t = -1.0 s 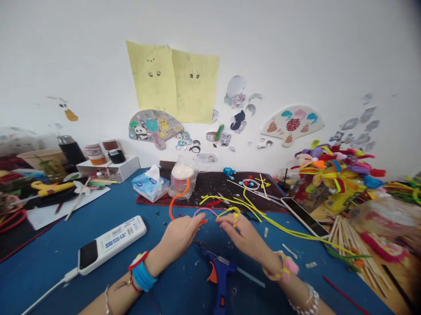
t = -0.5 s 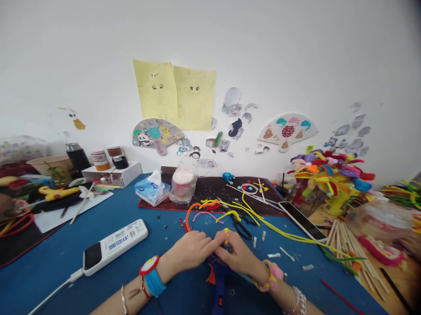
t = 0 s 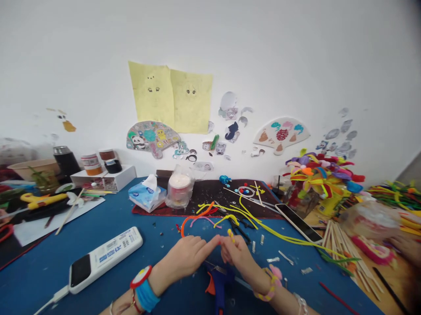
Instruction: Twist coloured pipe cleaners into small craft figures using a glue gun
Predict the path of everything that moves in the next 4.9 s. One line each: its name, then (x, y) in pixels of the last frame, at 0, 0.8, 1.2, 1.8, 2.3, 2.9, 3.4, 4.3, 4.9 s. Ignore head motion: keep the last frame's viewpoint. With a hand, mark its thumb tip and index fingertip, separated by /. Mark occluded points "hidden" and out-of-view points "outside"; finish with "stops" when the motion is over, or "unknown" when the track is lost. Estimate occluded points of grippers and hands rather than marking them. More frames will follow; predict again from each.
orange pipe cleaner: (193, 217) (200, 203) (194, 212) (171, 188) (184, 204) (191, 208) (190, 213) (171, 218) (173, 217)
pink pipe cleaner: (203, 217) (203, 217) (203, 217) (203, 217) (203, 217) (203, 217) (204, 227) (194, 222) (196, 218)
left hand: (205, 250)/(218, 238) (176, 216)/(178, 215) (172, 213)/(175, 208) (162, 204)/(162, 204) (165, 211)/(162, 205) (181, 223)/(185, 222) (180, 225)/(185, 226) (196, 226)/(196, 232) (199, 229)/(198, 234)
right hand: (220, 237)/(231, 257) (251, 213)/(257, 224) (255, 208)/(256, 217) (238, 221)/(237, 215) (243, 218)/(240, 212) (223, 237)/(214, 232) (225, 238)/(216, 233) (220, 239)/(209, 226) (216, 243)/(201, 238)

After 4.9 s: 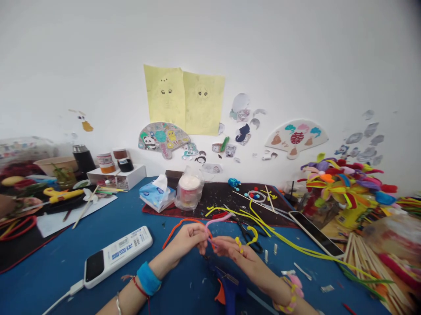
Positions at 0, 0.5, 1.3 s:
pink pipe cleaner: (210, 222) (214, 229) (209, 244)
left hand: (211, 234)/(209, 238) (217, 244)/(214, 246) (211, 239)/(206, 256)
right hand: (229, 249)/(213, 243) (223, 262)/(214, 253) (232, 250)/(227, 251)

